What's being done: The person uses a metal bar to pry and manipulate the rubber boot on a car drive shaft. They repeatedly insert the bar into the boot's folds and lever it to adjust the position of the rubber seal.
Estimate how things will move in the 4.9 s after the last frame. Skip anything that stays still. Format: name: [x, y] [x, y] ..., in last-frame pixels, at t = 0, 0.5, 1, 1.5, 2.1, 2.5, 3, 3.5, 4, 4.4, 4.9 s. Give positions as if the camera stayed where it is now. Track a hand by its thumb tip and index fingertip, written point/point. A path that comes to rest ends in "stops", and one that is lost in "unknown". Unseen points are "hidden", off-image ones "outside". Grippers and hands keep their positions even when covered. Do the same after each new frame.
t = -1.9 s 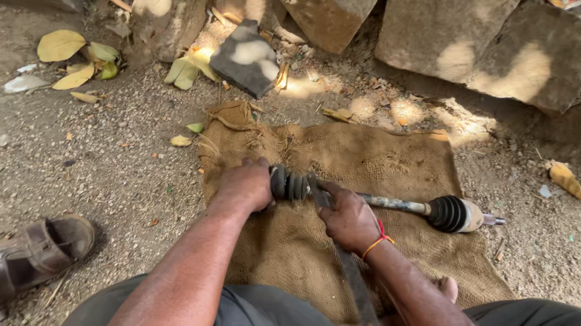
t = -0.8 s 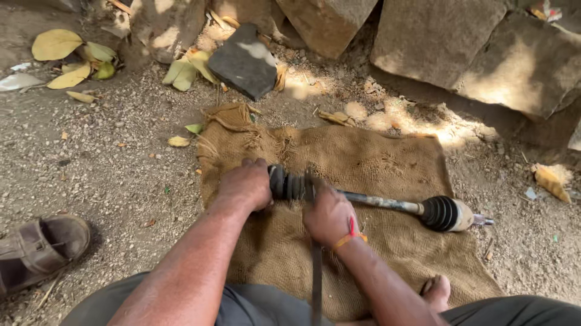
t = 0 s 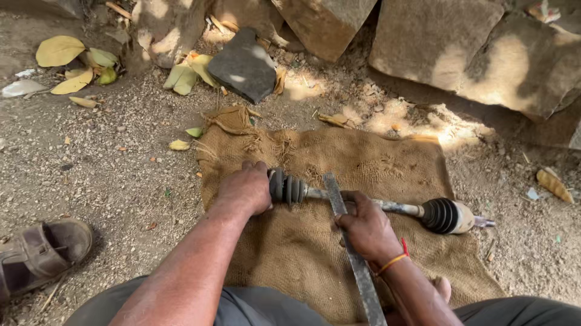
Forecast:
flat metal bar: [353, 251] [357, 256] [375, 240] [373, 235] [383, 233] [391, 233] [385, 232] [387, 234] [383, 220] [382, 218] [373, 220]
car drive shaft with rubber boots: [362, 201] [360, 205] [364, 190] [360, 190] [360, 187] [357, 189] [356, 185] [355, 189] [357, 187] [356, 190] [357, 192]
left hand: [261, 202]/[257, 164] [261, 209]/[263, 167] [259, 184]/[265, 150] [260, 196]/[261, 158] [260, 197]/[270, 161] [259, 184]/[270, 159] [262, 184]/[270, 164] [254, 190]/[264, 162] [254, 192]/[264, 162] [258, 194]/[266, 164] [259, 194]/[267, 166]
right hand: [336, 218]/[341, 198] [363, 212]/[364, 216] [382, 195]/[377, 195] [356, 186]/[359, 196] [316, 192]/[318, 183] [317, 189]/[315, 182] [314, 191]/[314, 185] [310, 197]/[308, 198] [319, 183]/[321, 180] [315, 188]/[318, 189] [314, 182]/[316, 176]

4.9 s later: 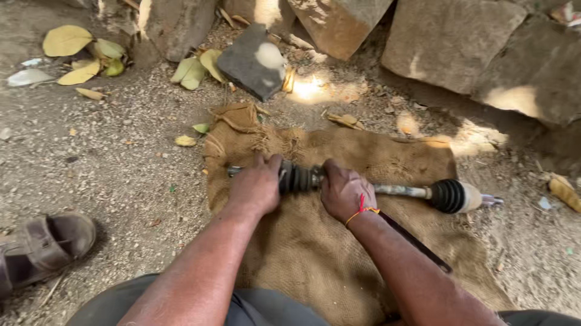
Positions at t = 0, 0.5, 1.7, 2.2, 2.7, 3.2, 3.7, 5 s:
flat metal bar: [382, 216] [390, 240] [377, 218] [412, 199] [420, 196] [428, 201] [433, 196] [413, 194]
right hand: [323, 177]/[325, 171] [333, 184]/[336, 182] [334, 179]/[333, 171] [337, 178]/[335, 173] [340, 180]/[339, 170] [349, 180]/[350, 173] [350, 178]/[350, 176] [334, 183]/[332, 179]

